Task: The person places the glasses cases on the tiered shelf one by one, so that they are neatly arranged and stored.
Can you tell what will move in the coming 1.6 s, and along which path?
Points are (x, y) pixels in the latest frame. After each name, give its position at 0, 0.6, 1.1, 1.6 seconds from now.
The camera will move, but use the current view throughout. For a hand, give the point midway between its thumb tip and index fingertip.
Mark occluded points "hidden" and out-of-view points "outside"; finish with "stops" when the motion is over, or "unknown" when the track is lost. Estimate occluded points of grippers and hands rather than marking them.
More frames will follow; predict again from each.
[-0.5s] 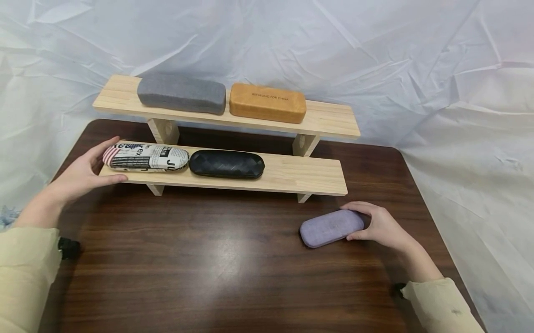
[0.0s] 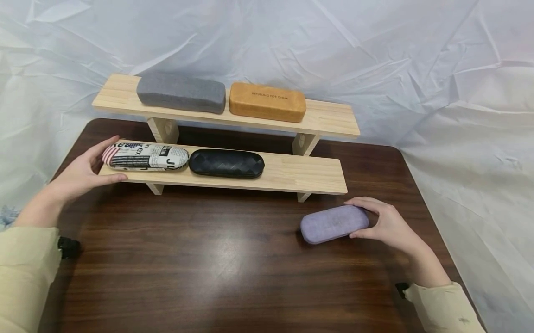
purple glasses case: (335, 224) (324, 204) (314, 182) (302, 170)
right hand: (350, 222) (342, 202) (331, 183) (319, 172)

